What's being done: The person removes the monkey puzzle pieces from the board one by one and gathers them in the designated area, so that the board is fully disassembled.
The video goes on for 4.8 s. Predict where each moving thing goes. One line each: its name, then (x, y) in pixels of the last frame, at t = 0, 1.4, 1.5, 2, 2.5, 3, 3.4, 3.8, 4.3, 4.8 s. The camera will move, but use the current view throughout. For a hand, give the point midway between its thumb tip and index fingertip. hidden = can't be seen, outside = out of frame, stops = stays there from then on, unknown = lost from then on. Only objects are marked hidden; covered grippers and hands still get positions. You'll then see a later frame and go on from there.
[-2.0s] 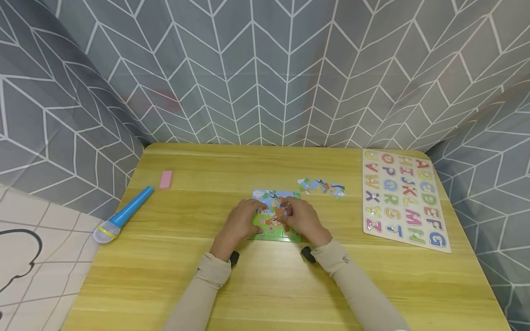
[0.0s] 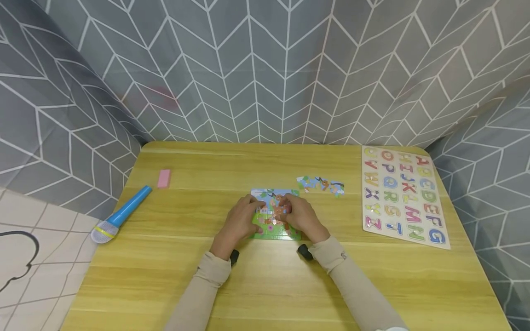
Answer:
right hand: (276, 214) (276, 214) (276, 214) (272, 215) (267, 217) (267, 218) (267, 215) (266, 217) (263, 219) (261, 224)

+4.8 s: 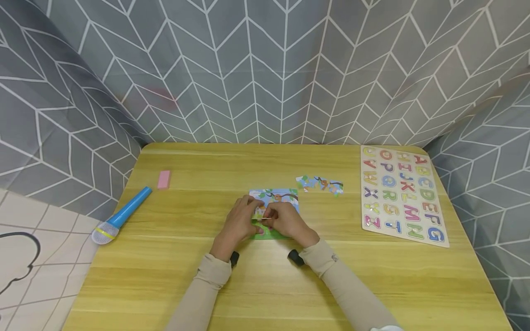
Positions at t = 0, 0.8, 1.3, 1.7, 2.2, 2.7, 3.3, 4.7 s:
puzzle piece with white lettering: (264, 216) (276, 204) (295, 196) (305, 199) stops
right hand: (261, 223) (274, 206) (294, 195) (307, 197) (311, 197) (311, 197) (310, 200) (278, 215)

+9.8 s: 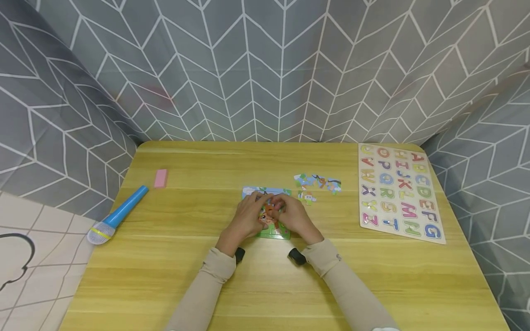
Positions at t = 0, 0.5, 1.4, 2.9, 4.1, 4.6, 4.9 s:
monkey face puzzle piece: (268, 212) (268, 211) (269, 214) (310, 209) (325, 203) stops
right hand: (268, 210) (268, 209) (272, 211) (312, 201) (328, 195) stops

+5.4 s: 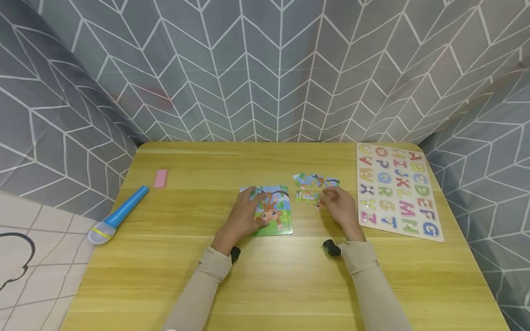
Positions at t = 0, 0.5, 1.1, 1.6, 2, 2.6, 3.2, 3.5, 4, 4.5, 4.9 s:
right hand: (320, 193) (292, 203) (278, 211) (278, 212) (278, 213) (278, 213) (277, 210) (275, 213) (276, 217) (276, 219) (279, 213)

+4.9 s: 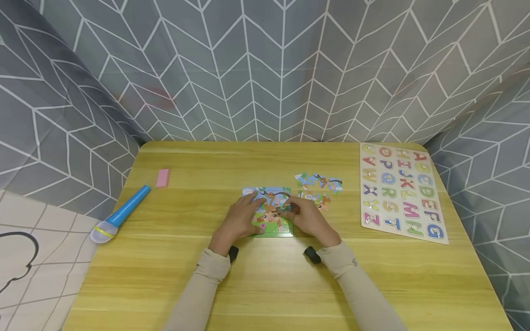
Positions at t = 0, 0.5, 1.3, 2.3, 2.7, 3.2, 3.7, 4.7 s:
blue-green puzzle edge piece: (284, 209) (310, 202) (342, 204) stops
right hand: (281, 214) (310, 203) (344, 202) (344, 199) (344, 200) (343, 201) (333, 204) (279, 218)

